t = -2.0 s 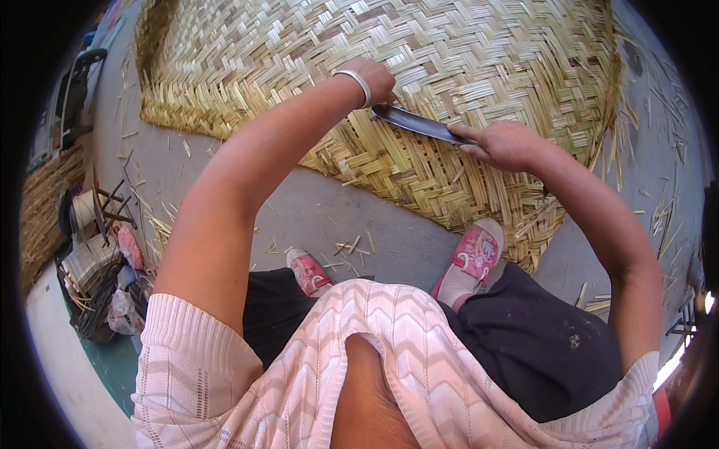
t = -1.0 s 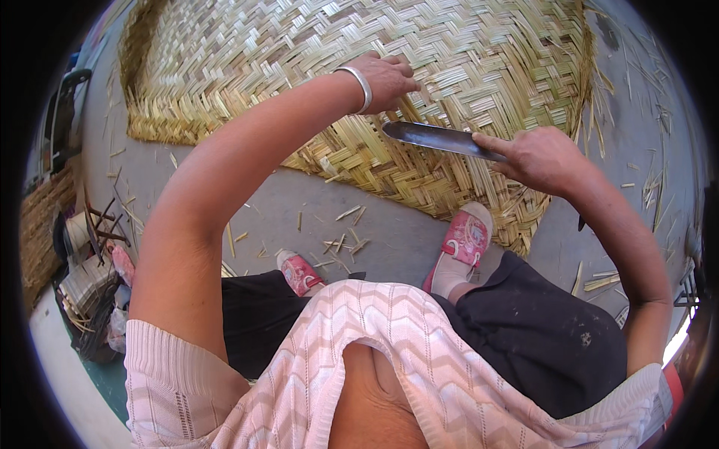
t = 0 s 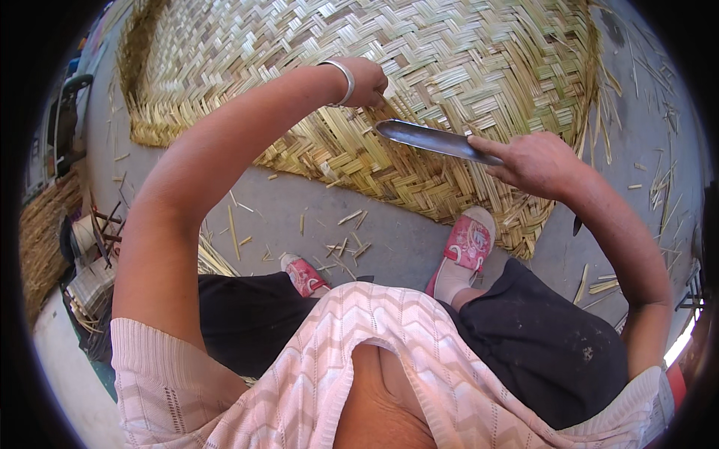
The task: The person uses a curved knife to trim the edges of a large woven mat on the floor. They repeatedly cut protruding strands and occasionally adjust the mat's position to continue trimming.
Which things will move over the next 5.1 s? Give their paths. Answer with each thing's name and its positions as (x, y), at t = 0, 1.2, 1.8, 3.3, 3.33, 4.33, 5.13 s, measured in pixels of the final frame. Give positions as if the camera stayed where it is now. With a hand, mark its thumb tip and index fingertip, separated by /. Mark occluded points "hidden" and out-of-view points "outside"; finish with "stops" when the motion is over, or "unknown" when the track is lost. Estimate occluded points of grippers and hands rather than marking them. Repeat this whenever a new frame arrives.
curved metal knife: (458, 146) (453, 140) (447, 125) (461, 144) (462, 145) (455, 133) (434, 166)
left hand: (378, 105)/(373, 98) (385, 99)/(372, 96) (438, 253)/(436, 248) (408, 102)/(403, 92) (406, 103)/(400, 93) (405, 213)/(412, 203) (383, 130)/(384, 138)
right hand: (498, 170)/(480, 142) (484, 162)/(468, 132) (474, 150)/(458, 123) (500, 169)/(484, 142) (500, 169)/(482, 141) (480, 158)/(468, 130) (457, 197)/(443, 170)

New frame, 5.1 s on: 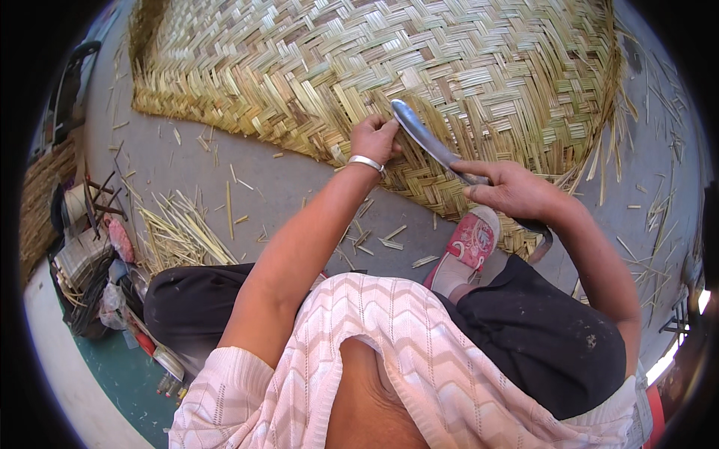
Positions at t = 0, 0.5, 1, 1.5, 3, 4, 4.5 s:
curved metal knife: (449, 162) (446, 157) (427, 146) (426, 143) (456, 217) (469, 173) (451, 159)
left hand: (398, 120)/(398, 128) (393, 115)/(395, 124) (396, 115)/(393, 127) (399, 115)/(398, 127) (423, 135)/(412, 133) (416, 129)/(414, 143) (416, 124)/(413, 135)
right hand: (471, 195)/(457, 167) (465, 188)/(452, 159) (439, 179)/(426, 146) (442, 179)/(428, 144) (484, 259)/(458, 214) (494, 209)/(474, 176) (464, 191)/(452, 157)

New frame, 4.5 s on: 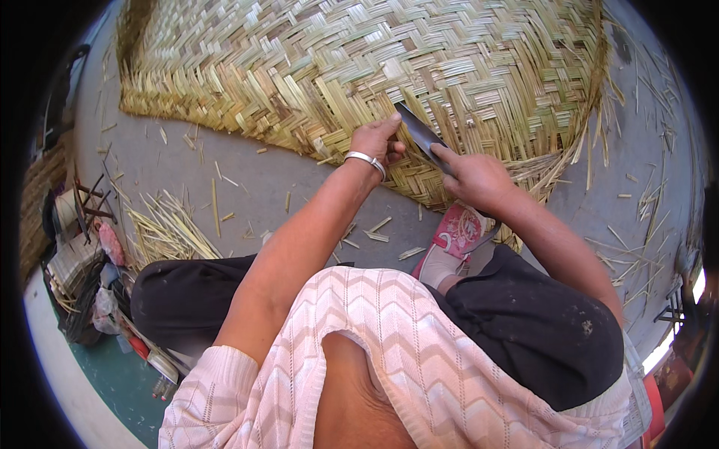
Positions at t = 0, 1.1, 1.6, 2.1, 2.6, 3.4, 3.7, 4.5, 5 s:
curved metal knife: (435, 148) (481, 137) (583, 180) (553, 164) (532, 138) (496, 120) (507, 122) (483, 139) (466, 189)
left hand: (399, 115)/(396, 126) (410, 138)/(392, 140) (422, 103)/(415, 96) (412, 55)/(397, 40) (485, 156)/(467, 148) (470, 201)/(466, 194) (487, 156)/(473, 139) (378, 98)/(367, 91) (419, 127)/(421, 125)
right hand: (449, 181)/(436, 147) (516, 184)/(492, 144) (554, 217)/(581, 185) (537, 208)/(555, 175) (518, 181)/(536, 147) (497, 156)/(501, 122) (514, 164)/(512, 126) (499, 179)/(486, 129) (501, 217)/(463, 180)

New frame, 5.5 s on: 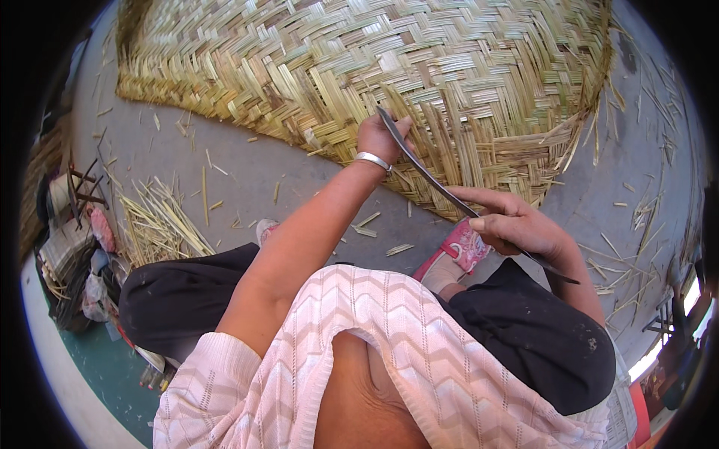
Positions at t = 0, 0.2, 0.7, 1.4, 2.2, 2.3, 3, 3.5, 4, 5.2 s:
curved metal knife: (452, 199) (454, 172) (443, 154) (437, 149) (500, 153) (500, 164) (469, 207) (477, 184) (476, 173) (459, 159)
left hand: (409, 118)/(408, 121) (408, 115)/(407, 123) (401, 108)/(400, 120) (411, 117)/(402, 127) (405, 111)/(394, 103) (412, 112)/(402, 102) (436, 138)/(425, 141) (430, 131)/(420, 140) (414, 120)/(415, 129) (415, 121)/(415, 127)
right hand: (476, 227)/(452, 194) (474, 205)/(458, 177) (456, 192)/(448, 158) (449, 189)/(438, 151) (520, 201)/(498, 147) (519, 203)/(493, 156) (489, 245)/(464, 199) (498, 225)/(481, 190) (496, 213)/(481, 180) (478, 200)/(466, 166)

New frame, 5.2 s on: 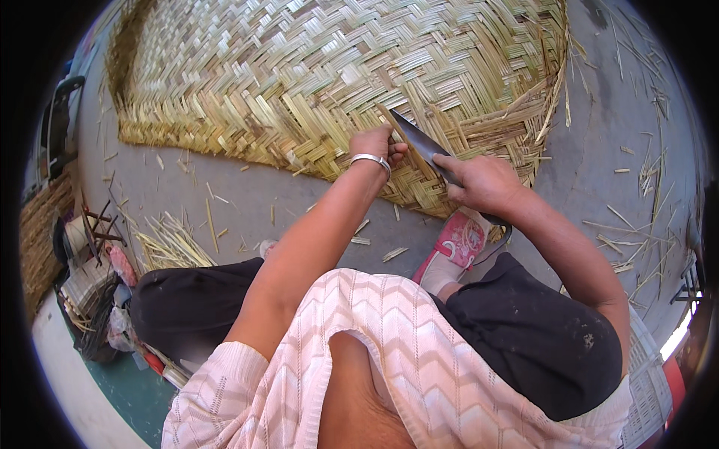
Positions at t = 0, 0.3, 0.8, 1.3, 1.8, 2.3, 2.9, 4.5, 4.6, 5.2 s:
curved metal knife: (434, 154) (438, 156) (481, 137) (464, 178) (457, 166) (440, 158) (445, 155) (472, 178) (472, 178) (461, 162)
left hand: (390, 126)/(391, 131) (395, 136)/(381, 141) (408, 139)/(406, 129) (405, 133)/(395, 146) (400, 129)/(401, 140) (413, 136)/(408, 148) (422, 154)/(396, 160) (416, 135)/(416, 151) (415, 135)/(415, 151) (417, 130)/(422, 144)
right hand: (459, 192)/(443, 160) (469, 197)/(452, 167) (517, 194)/(488, 146) (486, 209)/(464, 181) (482, 197)/(465, 172) (460, 193)/(446, 160) (471, 196)/(453, 164) (499, 214)/(480, 181) (500, 216)/(481, 184) (481, 198)/(466, 167)

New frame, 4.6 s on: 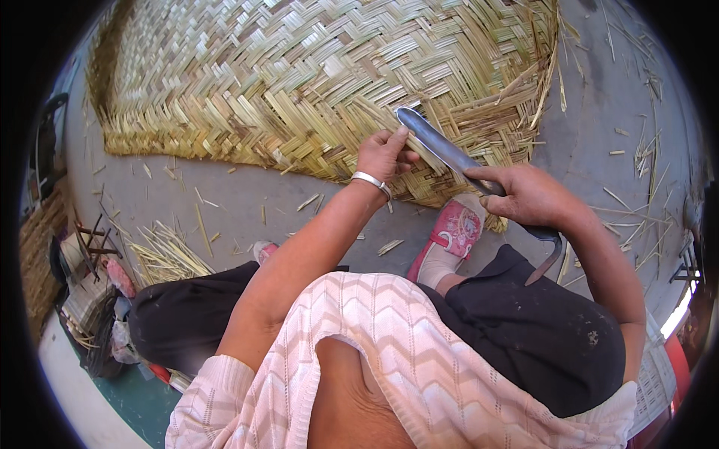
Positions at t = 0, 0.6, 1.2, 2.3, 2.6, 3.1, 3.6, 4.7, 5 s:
curved metal knife: (465, 166) (453, 151) (445, 145) (499, 160) (503, 128) (473, 100) (473, 100) (476, 183) (483, 171)
left hand: (403, 125)/(404, 141) (405, 119)/(411, 133) (409, 113)/(413, 133) (402, 133)/(392, 144) (426, 106)/(406, 95) (435, 105)/(435, 100) (491, 145)/(494, 142) (428, 130)/(430, 140) (422, 137)/(419, 149)
right hand: (496, 205)/(475, 172) (475, 186)/(458, 155) (463, 178)/(447, 142) (530, 211)/(508, 168) (521, 182)/(509, 137) (490, 147)/(478, 111) (490, 147)/(480, 110) (510, 225)/(483, 189) (506, 207)/(487, 174)

